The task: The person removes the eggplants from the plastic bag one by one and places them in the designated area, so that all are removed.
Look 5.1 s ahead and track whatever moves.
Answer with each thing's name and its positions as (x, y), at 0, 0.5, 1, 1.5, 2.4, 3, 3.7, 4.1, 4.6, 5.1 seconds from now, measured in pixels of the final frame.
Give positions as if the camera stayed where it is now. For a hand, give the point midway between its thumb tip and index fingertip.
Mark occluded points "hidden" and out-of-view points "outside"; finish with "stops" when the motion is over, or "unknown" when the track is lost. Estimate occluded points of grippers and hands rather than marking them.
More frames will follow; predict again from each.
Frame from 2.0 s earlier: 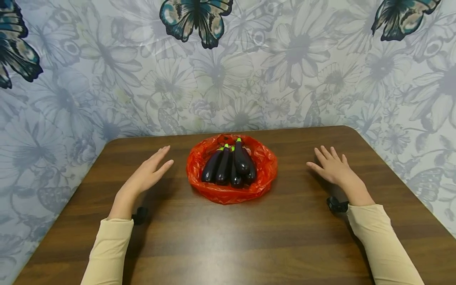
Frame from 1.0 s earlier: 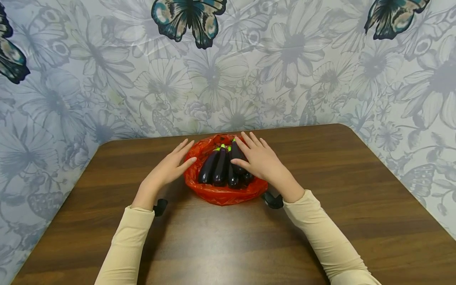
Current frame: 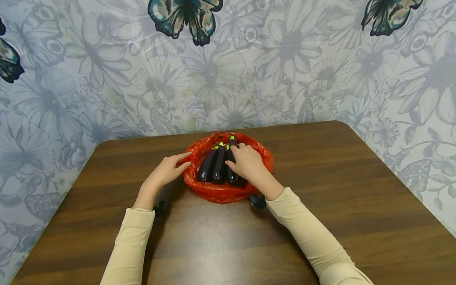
dark purple eggplant: (233, 151) (237, 154) (233, 151) (237, 169) (284, 148) (281, 156) stops
right hand: (228, 157) (235, 152) (238, 150) (242, 173) (287, 149) (283, 156) (285, 146) (253, 154) (242, 164) (243, 163)

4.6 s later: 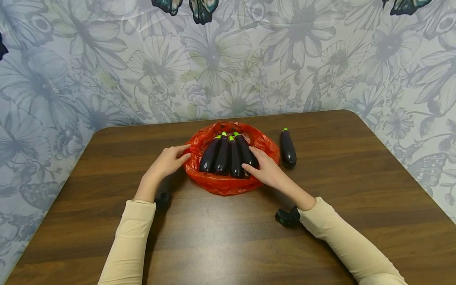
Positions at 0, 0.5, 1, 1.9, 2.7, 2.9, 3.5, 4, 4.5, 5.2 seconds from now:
dark purple eggplant: (246, 153) (246, 152) (244, 149) (243, 142) (299, 119) (309, 123) (305, 142) (302, 144) (300, 145) (296, 146)
right hand: (246, 156) (246, 156) (247, 154) (252, 146) (309, 128) (318, 130) (314, 146) (309, 149) unknown

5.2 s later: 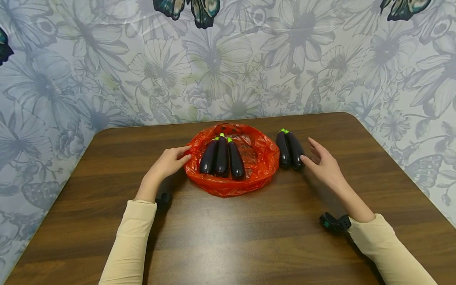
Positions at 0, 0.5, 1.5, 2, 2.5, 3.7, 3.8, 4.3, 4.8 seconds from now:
dark purple eggplant: (236, 159) (236, 159) (235, 157) (234, 157) (233, 154) (250, 136) (259, 134) (295, 125) (314, 135)
right hand: (305, 147) (260, 148) (232, 163) (232, 162) (233, 157) (256, 142) (264, 139) (300, 131) (316, 138)

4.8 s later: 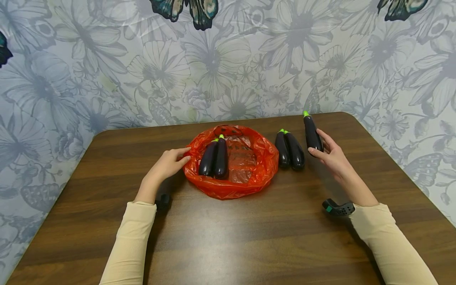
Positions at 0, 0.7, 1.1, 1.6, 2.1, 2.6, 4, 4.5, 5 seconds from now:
dark purple eggplant: (313, 135) (306, 148) stops
dark purple eggplant: (221, 158) (221, 158) (221, 158) (221, 158) (221, 158) (221, 158) (223, 151) (229, 145) (234, 145)
right hand: (315, 138) (310, 151) unknown

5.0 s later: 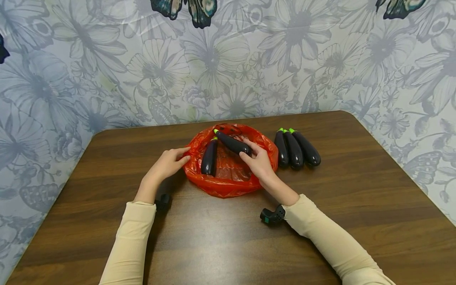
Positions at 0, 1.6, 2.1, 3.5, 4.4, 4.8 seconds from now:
dark purple eggplant: (233, 143) (309, 127) (322, 137) (316, 144) stops
right hand: (241, 146) (320, 132) (332, 140) (325, 149) (308, 133) (246, 144)

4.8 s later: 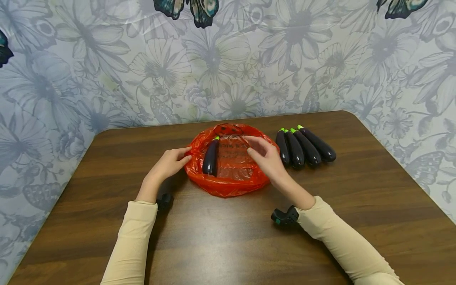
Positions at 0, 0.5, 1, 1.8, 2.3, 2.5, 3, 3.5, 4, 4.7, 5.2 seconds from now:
dark purple eggplant: (211, 156) (211, 156) (210, 155) (212, 153) (217, 153) (220, 151) (224, 149) (232, 143) (246, 136) (279, 131) (300, 128)
right hand: (247, 144) (209, 154) (206, 157) (208, 156) (215, 153) (218, 151) (226, 148) (236, 143) (251, 138) (283, 130) (306, 126)

